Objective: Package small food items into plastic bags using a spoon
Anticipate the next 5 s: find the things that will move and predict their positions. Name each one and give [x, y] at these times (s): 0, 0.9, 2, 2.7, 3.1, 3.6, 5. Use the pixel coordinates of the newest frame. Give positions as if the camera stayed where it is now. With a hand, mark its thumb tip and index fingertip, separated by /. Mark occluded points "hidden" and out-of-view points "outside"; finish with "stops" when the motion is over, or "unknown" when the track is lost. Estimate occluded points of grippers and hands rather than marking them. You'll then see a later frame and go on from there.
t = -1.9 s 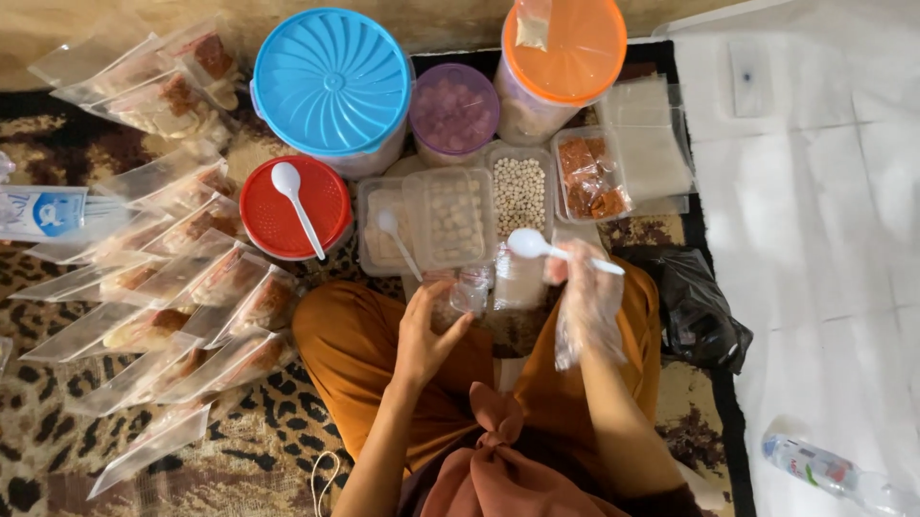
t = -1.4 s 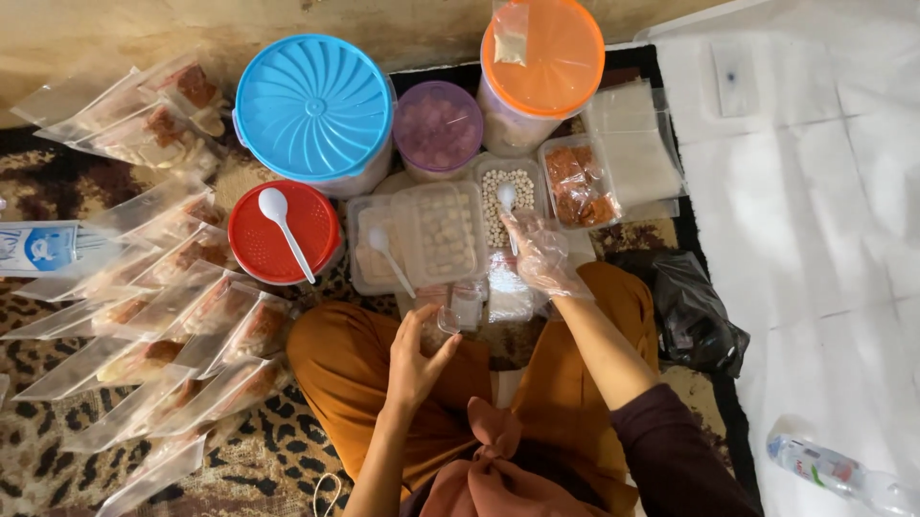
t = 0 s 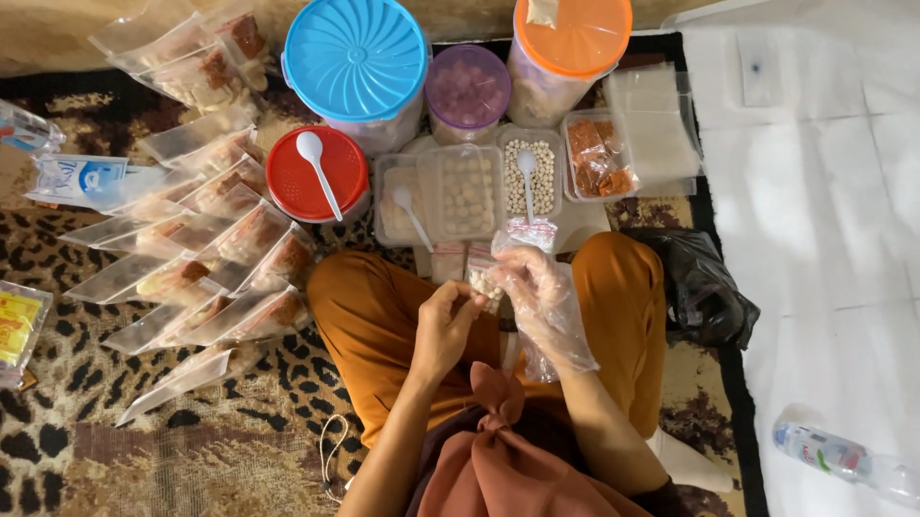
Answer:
small zip bag of white balls: [484, 280] [483, 282] [483, 281] [482, 280] [482, 278] [482, 279] [479, 232]
left hand: [484, 298]/[481, 298] [501, 304]/[481, 302] [498, 296]/[485, 281] [493, 299]/[483, 294] [482, 290]/[482, 279] [483, 293]/[477, 273] [488, 236]/[468, 215]
right hand: [495, 272]/[495, 257] [493, 271]/[492, 261] [493, 266]/[494, 259] [492, 268]/[494, 262] [490, 268]/[490, 261] [497, 266]/[497, 262] [540, 217]/[529, 197]

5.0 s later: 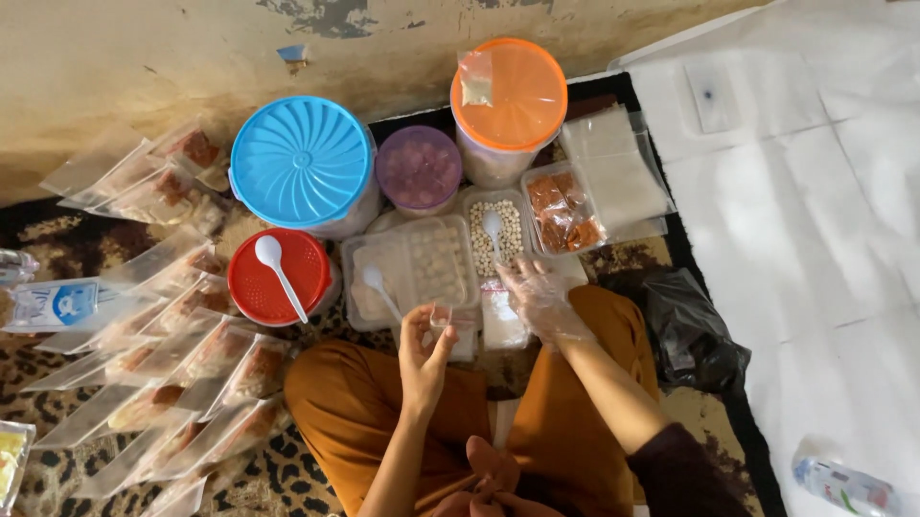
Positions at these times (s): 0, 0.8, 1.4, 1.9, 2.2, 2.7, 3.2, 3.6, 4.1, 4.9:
white plastic spoon: [494, 240] [518, 246] [515, 261] [520, 247] [536, 250] [521, 221] [516, 210] [504, 237] [519, 257] [530, 256]
right hand: [508, 289]/[495, 268] [521, 247]/[523, 242] [520, 247]/[521, 248] [514, 247]/[513, 241] [529, 245]/[530, 246] [513, 231]/[514, 226] [505, 207]/[504, 204] [496, 239]/[488, 237] [524, 256]/[514, 251] [546, 255]/[535, 250]

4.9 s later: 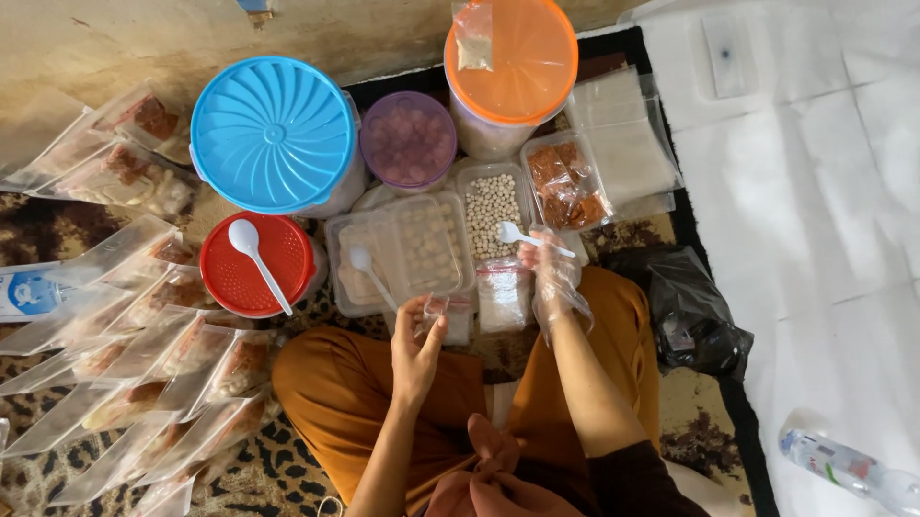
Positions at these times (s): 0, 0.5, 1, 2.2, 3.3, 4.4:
white plastic spoon: [530, 240] [535, 246] [507, 305] [491, 246] [494, 231] [494, 231]
small zip bag of white balls: [434, 313] [440, 305] [455, 307] [441, 324] [435, 328] [430, 408]
left hand: [443, 319]/[429, 299] [461, 315]/[435, 285] [477, 317]/[454, 287] [461, 333]/[436, 302] [457, 336]/[432, 305] [446, 424]/[437, 416]
right hand: [547, 239]/[535, 232] [570, 235]/[547, 237] [489, 300]/[489, 306] [493, 273]/[486, 262] [514, 310]/[495, 279] [445, 397]/[449, 407]

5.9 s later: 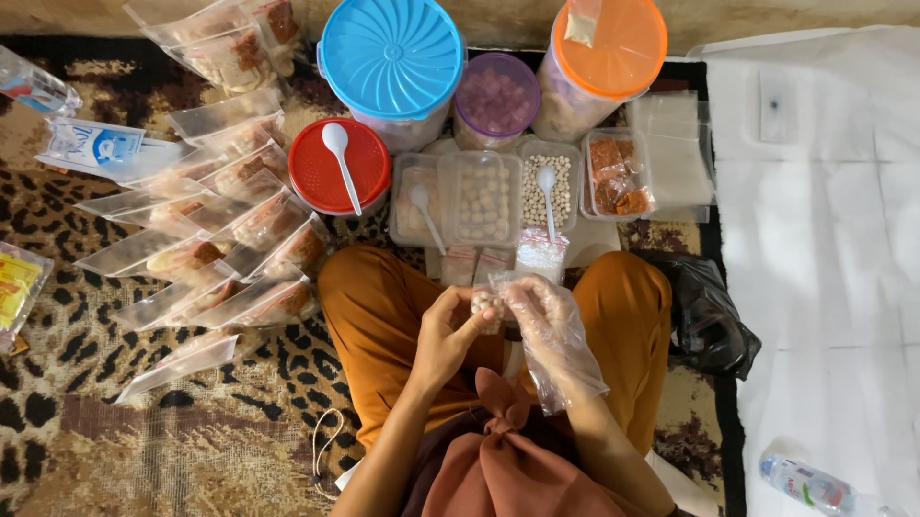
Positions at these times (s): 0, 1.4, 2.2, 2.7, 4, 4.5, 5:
small zip bag of white balls: [487, 303] [489, 309] [487, 311] [486, 315] [582, 29] stops
left hand: [494, 310]/[488, 297] [482, 297]/[481, 294] [488, 297]/[485, 296] [482, 304]/[480, 308] [409, 224]/[431, 215] [407, 210]/[436, 211] [404, 217]/[434, 215]
right hand: [507, 290]/[504, 301] [493, 303]/[495, 302] [493, 303]/[497, 303] [483, 309]/[496, 315] [594, 13]/[602, 5] outside [481, 239]/[482, 227]

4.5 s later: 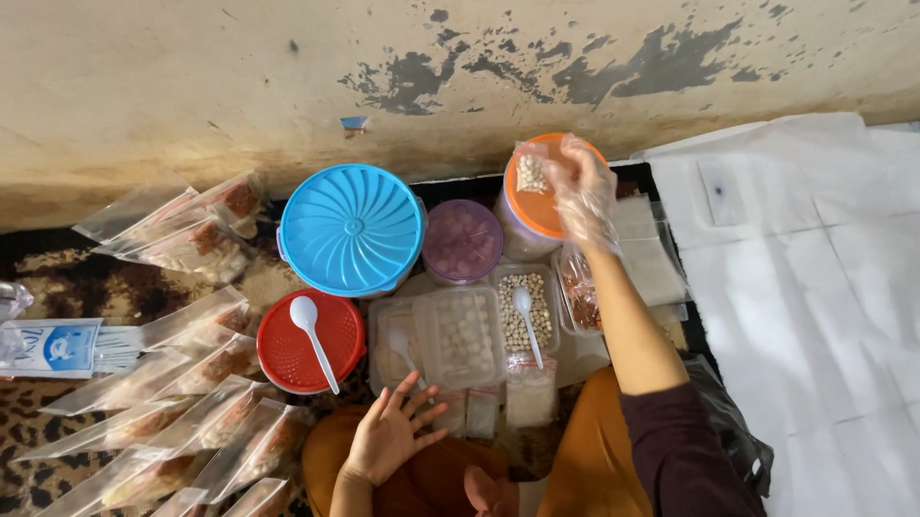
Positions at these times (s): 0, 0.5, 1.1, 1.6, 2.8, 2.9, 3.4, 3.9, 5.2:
clear rectangular lid: [459, 336] [459, 336] [479, 340] [529, 310] [534, 317] stops
empty clear zip bag: hidden hidden hidden hidden [532, 385] [532, 385] [531, 398] [550, 451] [514, 512]
left hand: [388, 387]/[419, 372] [386, 390]/[417, 374] [392, 399]/[411, 414] [392, 395]/[414, 410] [395, 397]/[419, 411] [395, 397]/[419, 411] [394, 397]/[419, 410] [431, 430]/[446, 422] [498, 515]/[512, 509]
right hand: [549, 168]/[555, 154] [469, 396]/[469, 383] [494, 392]/[494, 395] [532, 354]/[531, 351] [519, 390]/[517, 380] [519, 393]/[518, 381] [541, 406]/[543, 403] [595, 423]/[580, 436] outside/[528, 512]

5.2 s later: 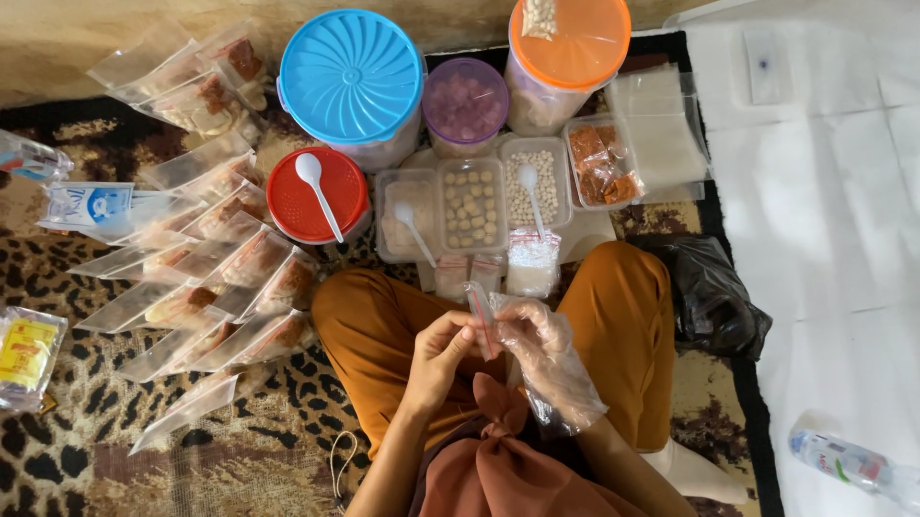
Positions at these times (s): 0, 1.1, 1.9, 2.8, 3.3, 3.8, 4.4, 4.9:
empty clear zip bag: [486, 319] [469, 310] [498, 344] [450, 257] [387, 229] [390, 224] [390, 222] hidden
round purple lid: [464, 101] [464, 101] [464, 101] [464, 101] [464, 101] [458, 85] [558, 7] outside
left hand: [473, 327]/[488, 326] [494, 340]/[487, 333] [526, 376]/[492, 333] [466, 286]/[443, 247] [404, 240]/[387, 215] [403, 238]/[386, 209] [393, 237]/[390, 208] [410, 235]/[404, 213]
right hand: [501, 327]/[498, 316] [492, 333]/[498, 336] [503, 332]/[499, 333] [466, 240]/[470, 236] [471, 136]/[465, 122] [483, 117]/[479, 105] [555, 58]/[570, 45] [365, 189]/[338, 177]

